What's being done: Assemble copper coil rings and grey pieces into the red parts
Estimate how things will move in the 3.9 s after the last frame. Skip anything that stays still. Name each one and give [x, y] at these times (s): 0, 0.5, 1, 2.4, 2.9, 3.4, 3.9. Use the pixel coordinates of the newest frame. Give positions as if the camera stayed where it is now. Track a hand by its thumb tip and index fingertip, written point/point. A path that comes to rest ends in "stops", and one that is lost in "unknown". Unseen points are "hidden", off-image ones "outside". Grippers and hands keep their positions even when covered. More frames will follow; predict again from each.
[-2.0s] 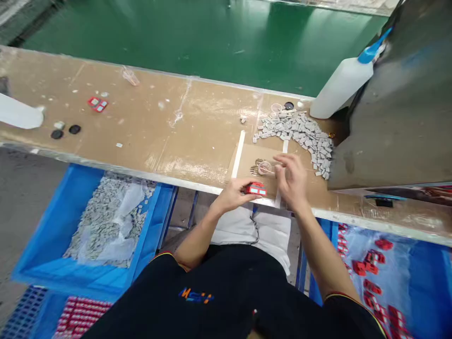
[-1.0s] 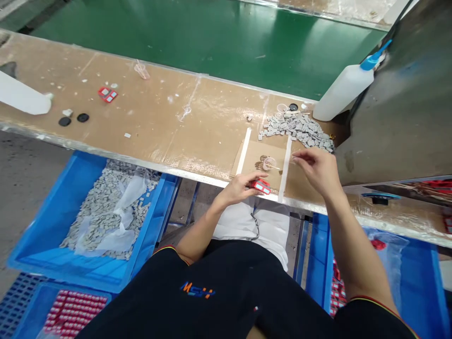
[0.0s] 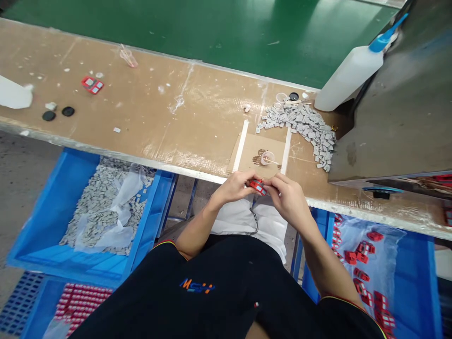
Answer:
red toy car body: [258, 186] [265, 191] [277, 210] [279, 221] [298, 233] outside outside
left hand: [262, 191]/[262, 184] [266, 196]/[266, 187] [269, 207]/[268, 207] [275, 224]/[280, 208] [284, 239]/[291, 220] [270, 191]/[266, 186] [271, 188]/[265, 184]
right hand: [266, 185]/[260, 189] [270, 193]/[270, 180] [270, 207]/[270, 191] [272, 215]/[277, 224] [286, 223]/[284, 233] [438, 219]/[443, 224] [449, 153]/outside

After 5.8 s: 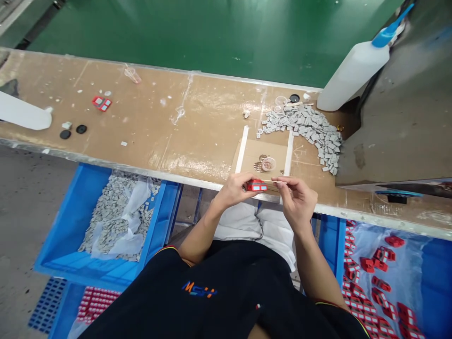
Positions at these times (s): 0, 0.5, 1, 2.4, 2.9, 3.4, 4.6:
thin glue applicator stick: [271, 181] [266, 182] [266, 182] [275, 167] stops
small grey piece: hidden hidden hidden [271, 133] [260, 186] stops
left hand: [262, 191]/[259, 184] [260, 191]/[258, 185] [262, 191]/[260, 185] [256, 190]/[261, 174] [258, 196]/[259, 186] stops
right hand: [277, 183]/[274, 182] [271, 183]/[268, 183] [270, 183]/[267, 184] [270, 135]/[271, 141] [263, 186]/[261, 189] [262, 186]/[259, 191] [259, 193]/[257, 186]

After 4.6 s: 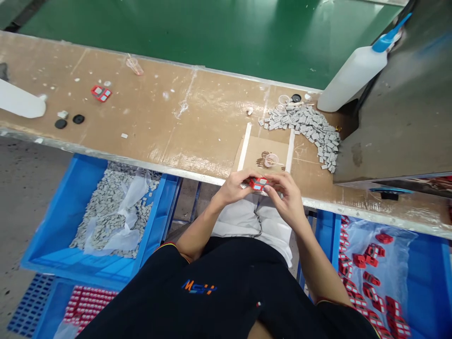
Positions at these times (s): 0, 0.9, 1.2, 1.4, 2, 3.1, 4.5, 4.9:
red toy car body: [259, 185] [274, 202] [269, 198] [267, 203] [263, 209] [283, 222] outside hidden
left hand: [260, 187]/[263, 181] [270, 205]/[268, 206] [271, 208]/[276, 193] [271, 214]/[278, 199] [274, 223]/[275, 206] [274, 232]/[282, 224] [275, 203]/[276, 195] [288, 198]/[277, 194]
right hand: [263, 187]/[261, 180] [269, 207]/[271, 199] [273, 206]/[274, 197] [273, 206]/[272, 207] [269, 212]/[269, 214] [280, 233]/[285, 216] outside outside

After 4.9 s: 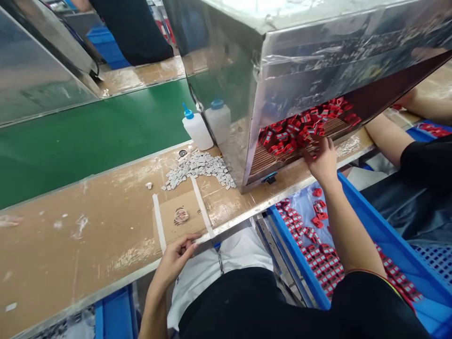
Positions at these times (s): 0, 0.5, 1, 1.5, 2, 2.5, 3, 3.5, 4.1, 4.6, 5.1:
red toy car body: hidden [266, 208] [176, 241] [175, 239] [180, 236] [182, 236] [181, 237] [177, 239] [180, 239] [183, 244] [182, 249]
thin glue applicator stick: [182, 219] [182, 219] [182, 219] [176, 213] [180, 229] [180, 232] [180, 231] [182, 212] [186, 217] stops
small grey piece: hidden hidden hidden hidden hidden hidden hidden hidden [183, 184] [181, 243] [182, 245]
left hand: [200, 242]/[202, 238] [201, 250]/[204, 240] [183, 249]/[182, 235] [177, 244]/[181, 233] [185, 238]/[184, 230] [186, 239]/[184, 230] [185, 240]/[183, 230] [183, 242]/[182, 232] [183, 245]/[182, 231] [188, 250]/[186, 239] [190, 251]/[189, 240]
right hand: [303, 152]/[308, 139] [268, 212]/[268, 209] [185, 226]/[189, 212] [177, 213]/[180, 214] [182, 227]/[186, 226] [179, 232]/[181, 232] [178, 232]/[177, 234] [177, 209]/[176, 208] [186, 187]/[187, 189] [181, 244]/[180, 246] [184, 242]/[185, 247]

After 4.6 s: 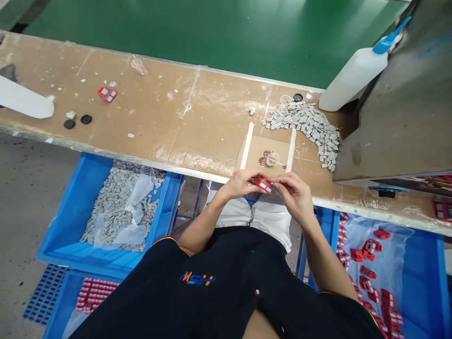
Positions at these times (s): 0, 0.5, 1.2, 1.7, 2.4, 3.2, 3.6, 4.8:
red toy car body: [263, 184] [262, 187] [261, 186] [273, 190] [276, 222] [268, 237] [268, 242] [283, 214]
small grey piece: [273, 183] [267, 184] [266, 185] [270, 197] [279, 221] hidden hidden hidden
left hand: [265, 192]/[267, 182] [266, 193]/[268, 184] [264, 190]/[265, 184] [270, 195]/[273, 192] [277, 233]/[282, 220] [272, 246]/[281, 232] [275, 255]/[280, 238] [286, 225]/[291, 210]
right hand: [274, 184]/[269, 184] [272, 183]/[269, 188] [268, 187]/[264, 188] [271, 198]/[273, 184] [279, 230]/[282, 218] [272, 238]/[274, 243] [275, 247]/[278, 254] [288, 219]/[287, 217]

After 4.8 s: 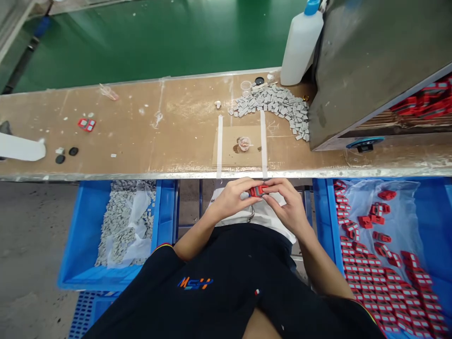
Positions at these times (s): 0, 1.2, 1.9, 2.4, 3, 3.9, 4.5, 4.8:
red toy car body: hidden hidden outside [247, 170] [239, 163] stops
thin glue applicator stick: [250, 144] [250, 144] [250, 144] [250, 144] [251, 139] [252, 157] [252, 139] [250, 143]
left hand: [263, 201]/[265, 185] [266, 179]/[262, 176] [252, 184]/[255, 180] [252, 180]/[252, 164] [245, 169]/[242, 161] stops
right hand: [263, 195]/[262, 193] outside [441, 127]/outside [253, 158]/[256, 150] [253, 138]/[251, 141] [251, 155]/[247, 158] [252, 139]/[249, 142] [255, 132]/[253, 125]

